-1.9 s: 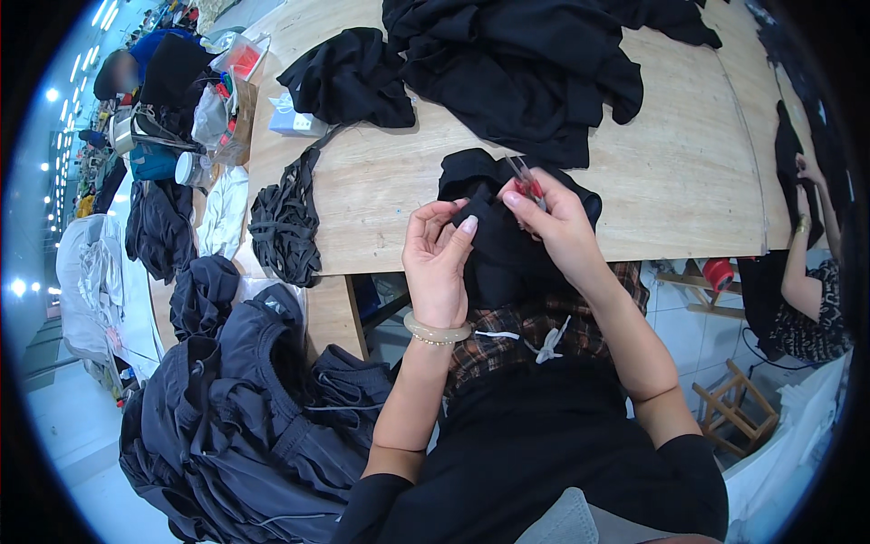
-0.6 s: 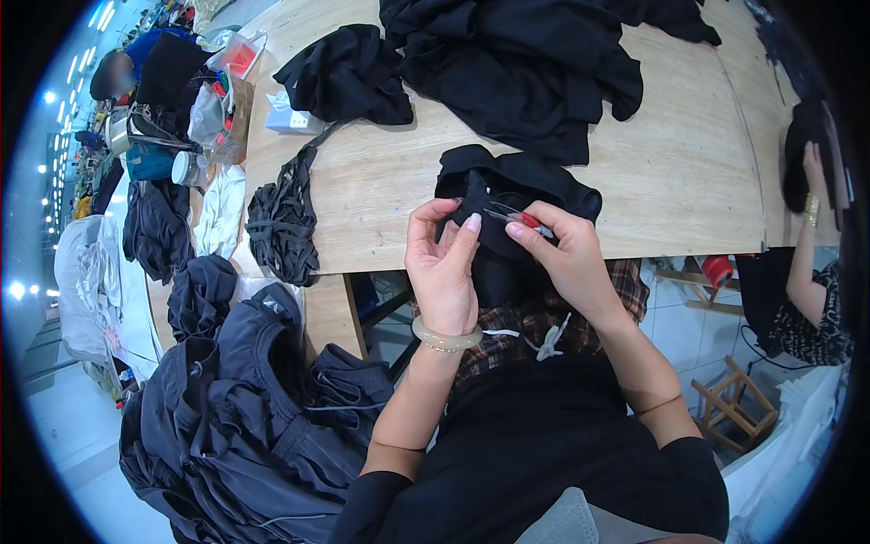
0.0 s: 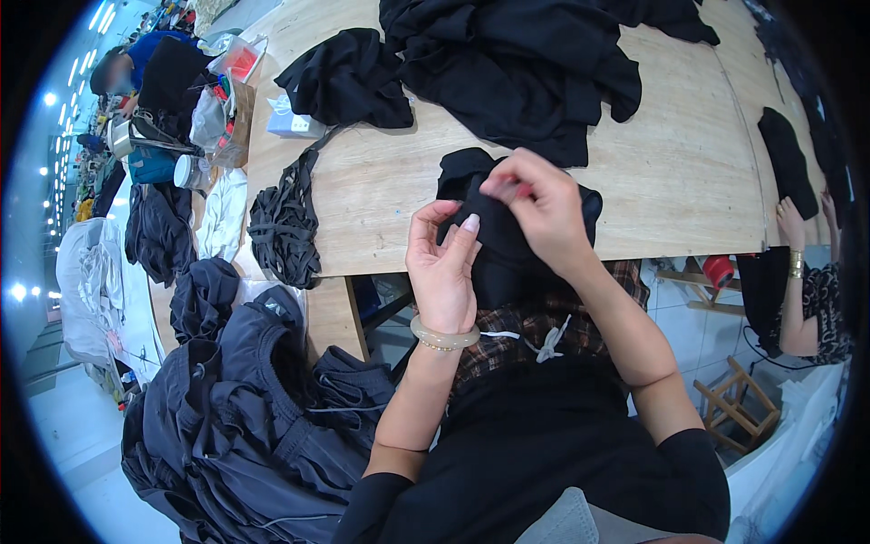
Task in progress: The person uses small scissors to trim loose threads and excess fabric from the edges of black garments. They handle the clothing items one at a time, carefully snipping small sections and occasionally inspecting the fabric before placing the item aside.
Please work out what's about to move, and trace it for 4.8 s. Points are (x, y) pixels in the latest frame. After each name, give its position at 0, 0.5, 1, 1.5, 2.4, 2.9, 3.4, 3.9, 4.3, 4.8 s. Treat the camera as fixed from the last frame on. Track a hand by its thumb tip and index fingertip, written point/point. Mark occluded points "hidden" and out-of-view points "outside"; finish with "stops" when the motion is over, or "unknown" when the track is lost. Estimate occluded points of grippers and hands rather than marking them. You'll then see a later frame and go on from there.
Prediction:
red-handled thread snips: (522, 190) (537, 215) (527, 221) (535, 220) (514, 227) (583, 173) (551, 142) (544, 193) (550, 184) (536, 221)
left hand: (472, 219)/(451, 202) (468, 220)/(442, 202) (480, 223)/(447, 201) (481, 225)/(443, 203) (489, 229)/(459, 203) stops
right hand: (495, 183)/(498, 181) (524, 228)/(539, 201) (515, 233)/(527, 202) (522, 233)/(540, 201) (509, 219)/(497, 193) (539, 180)/(542, 160) (546, 154)/(544, 167) (536, 207)/(538, 185) (539, 198)/(545, 172) (518, 215)/(520, 199)

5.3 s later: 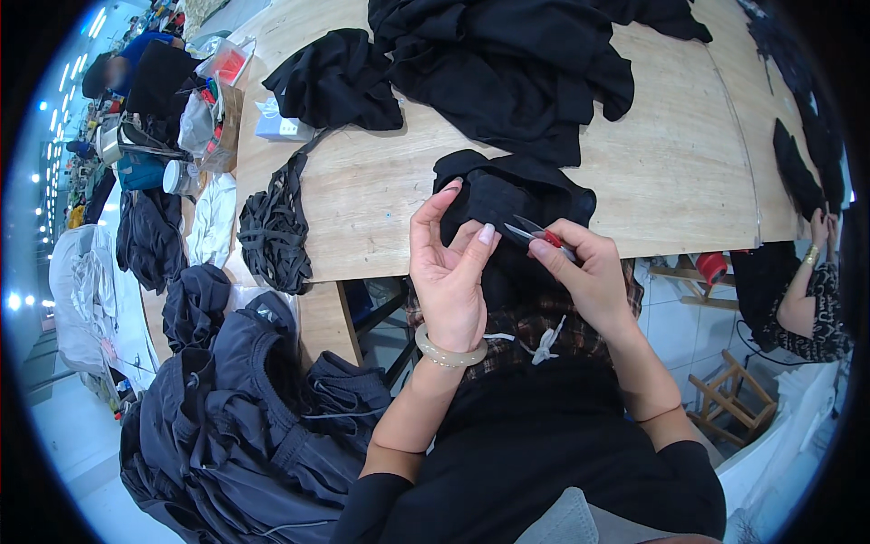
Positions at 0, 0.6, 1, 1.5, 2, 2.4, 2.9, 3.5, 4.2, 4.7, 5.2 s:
red-handled thread snips: (545, 238) (539, 233) (538, 233) (537, 234) (537, 234) (541, 230) (568, 203) (571, 219) (576, 223) (560, 221) (565, 222)
black garment: (510, 228) (510, 228) (509, 228) (510, 228) (509, 229) (510, 228) (513, 230) (521, 230) stops
left hand: (490, 232)/(451, 189) (493, 234)/(453, 191) (492, 235)/(453, 191) (494, 239)/(456, 196) (494, 238)/(453, 197) (501, 239)/(461, 195) (496, 230)/(462, 191) (513, 226)/(478, 189) stops
right hand: (533, 247)/(536, 253) (526, 242)/(531, 246) (526, 243)/(529, 247) (525, 241)/(526, 247) (524, 241)/(525, 249) (520, 223)/(521, 205) (550, 216)/(562, 198) (531, 214)/(530, 196) (555, 243)/(567, 206) (544, 241)/(558, 204) (547, 241)/(559, 207)

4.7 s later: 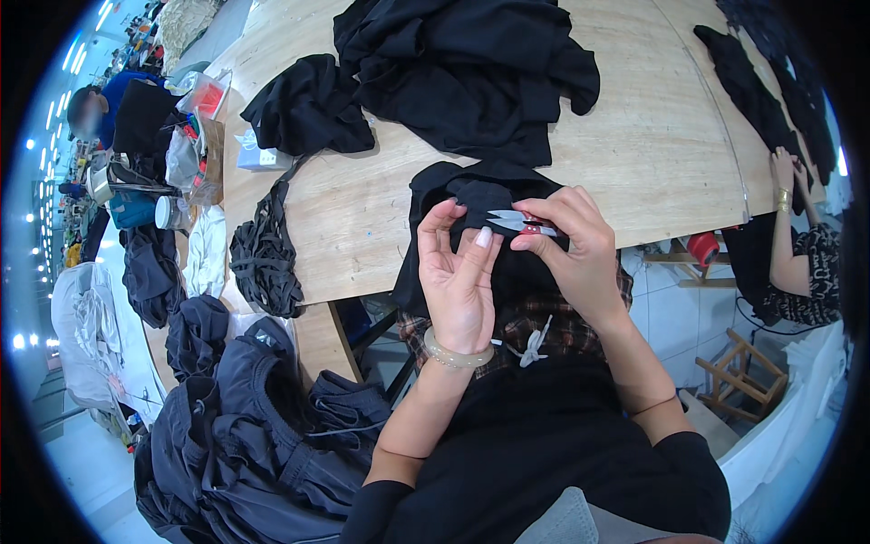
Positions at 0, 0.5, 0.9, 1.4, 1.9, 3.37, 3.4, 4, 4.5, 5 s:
red-handled thread snips: (527, 223) (533, 223) (539, 222) (529, 223) (534, 223) (555, 178) (559, 179) (554, 124) (546, 209) (543, 218)
left hand: (486, 235)/(451, 200) (487, 234)/(450, 199) (489, 233)/(449, 200) (493, 237)/(453, 202) (499, 237)/(451, 205) (494, 240)/(449, 208) (495, 240)/(448, 208) (482, 237)/(388, 199) (482, 232)/(410, 187) (488, 234)/(423, 192)
right hand: (514, 244)/(524, 207) (517, 244)/(525, 209) (525, 241)/(534, 206) (518, 240)/(528, 206) (521, 240)/(531, 206) (514, 203)/(528, 188) (501, 200)/(517, 184) (513, 154)/(489, 167) (502, 227)/(497, 208) (488, 216)/(494, 198)

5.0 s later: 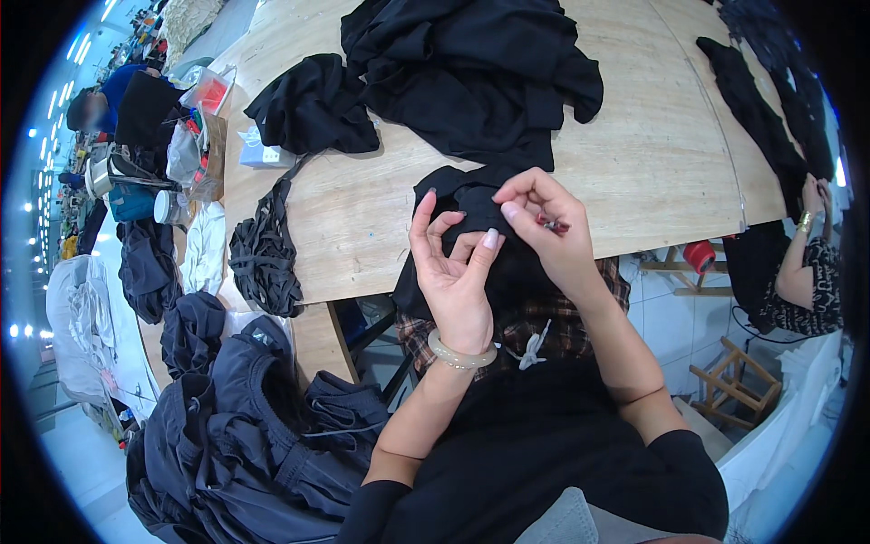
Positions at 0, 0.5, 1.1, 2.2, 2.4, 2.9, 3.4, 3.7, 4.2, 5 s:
red-handled thread snips: (548, 223) (555, 228) (551, 195) (543, 223) (548, 215) (544, 214) (521, 204) (509, 212) (511, 215) (517, 224)
black garment: (498, 238) (498, 238) (499, 237) (500, 237) (500, 237) (502, 237) (495, 238) (474, 237) (449, 252) (463, 243)
left hand: (493, 238)/(430, 194) (497, 239)/(435, 194) (485, 229)/(444, 195) (496, 231)/(447, 195) (498, 232)/(442, 194) (503, 235)/(443, 195) (481, 258)/(444, 224) (478, 258)/(486, 254) (480, 223)/(485, 218) (498, 226)/(493, 221)
right hand: (494, 220)/(500, 202) (506, 230)/(507, 197) (536, 212)/(549, 203) (524, 228)/(543, 213) (529, 224)/(549, 206) (526, 226)/(545, 208) (496, 218)/(502, 219) (496, 225)/(501, 227) (492, 221)/(503, 200) (511, 224)/(517, 226)

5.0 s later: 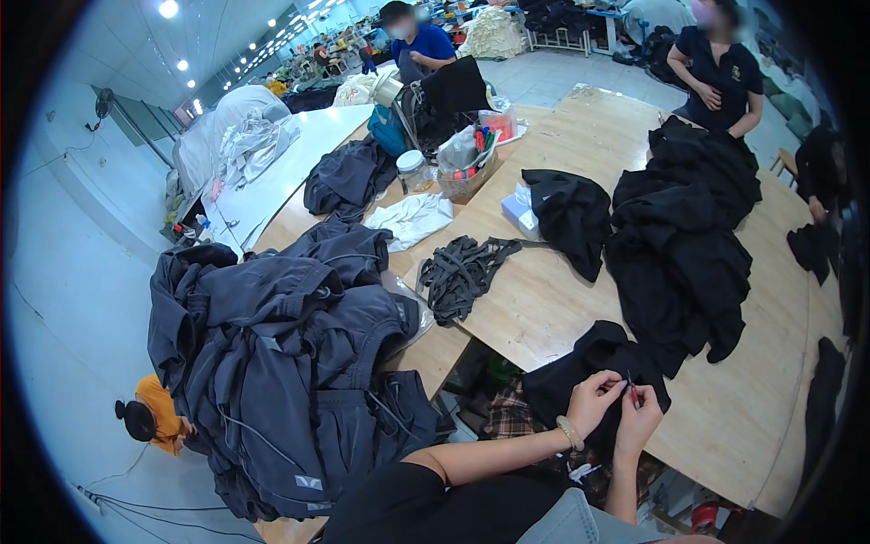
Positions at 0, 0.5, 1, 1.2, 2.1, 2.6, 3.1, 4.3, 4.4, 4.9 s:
red-handled thread snips: (632, 392) (651, 396) (636, 400) (648, 389) (660, 405) (686, 397) (713, 364) (696, 419) (696, 410) (670, 405)
black garment: (595, 378) (610, 386) (610, 385) (609, 384) (613, 387) (612, 387) (617, 388) (617, 388) (617, 388) (617, 396)
left hand: (620, 385)/(619, 380) (611, 369)/(611, 368) (612, 375)/(615, 374) (612, 376)/(616, 374) (617, 379)/(620, 377) (618, 386)/(617, 382) (609, 375)/(616, 379) (621, 330)/(626, 336) (607, 319)/(606, 323) (571, 409)/(571, 400)
right hand: (629, 389)/(631, 393) (641, 389)/(643, 398) (628, 388)/(633, 377) (636, 381)/(640, 375) (652, 389)/(656, 391) (680, 380)/(666, 381) (707, 354)/(697, 351) (698, 404)/(691, 409) (691, 396)/(685, 405) (662, 404)/(667, 402)

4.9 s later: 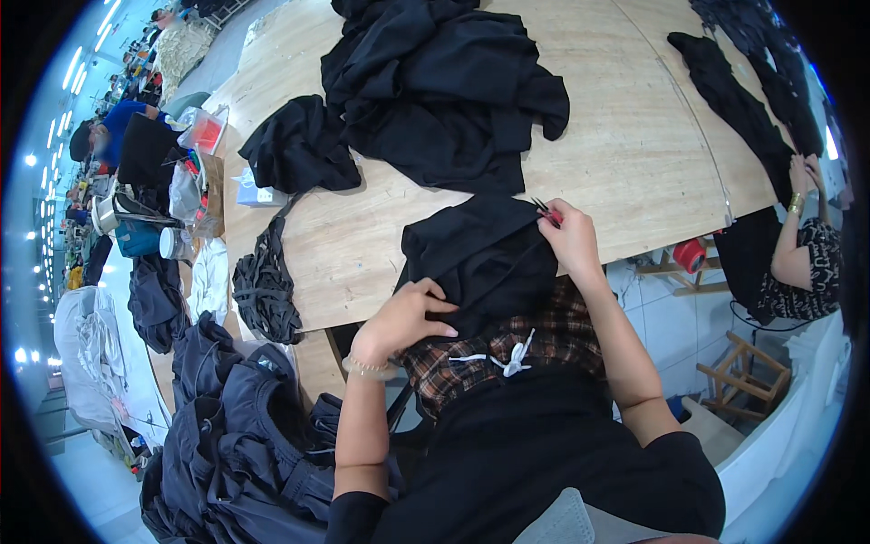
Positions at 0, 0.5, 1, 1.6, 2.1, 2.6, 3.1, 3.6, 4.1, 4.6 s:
red-handled thread snips: (551, 214) (555, 210) (601, 153) (578, 163) (580, 165) (559, 193) (583, 192) (541, 220) (517, 268) (516, 278)
black garment: (478, 265) (481, 266) (479, 236) (484, 246) (483, 248) (490, 259) stops
left hand: (451, 313)/(443, 304) (410, 250)/(408, 243) (329, 234)/(336, 222) (360, 236)/(367, 220) (362, 233)/(368, 219) (411, 246)/(425, 250) (491, 242)/(491, 223) (476, 217)/(477, 220) (485, 254)/(482, 258) (485, 264)/(484, 267)
right hand: (540, 220)/(545, 213) (542, 217)/(544, 214) (591, 146)/(584, 142) (565, 159)/(562, 152) (564, 164)/(565, 159) (547, 195)/(542, 200) (568, 195)/(560, 198) (538, 224)/(548, 223) (516, 258)/(518, 275) (515, 267)/(514, 282)

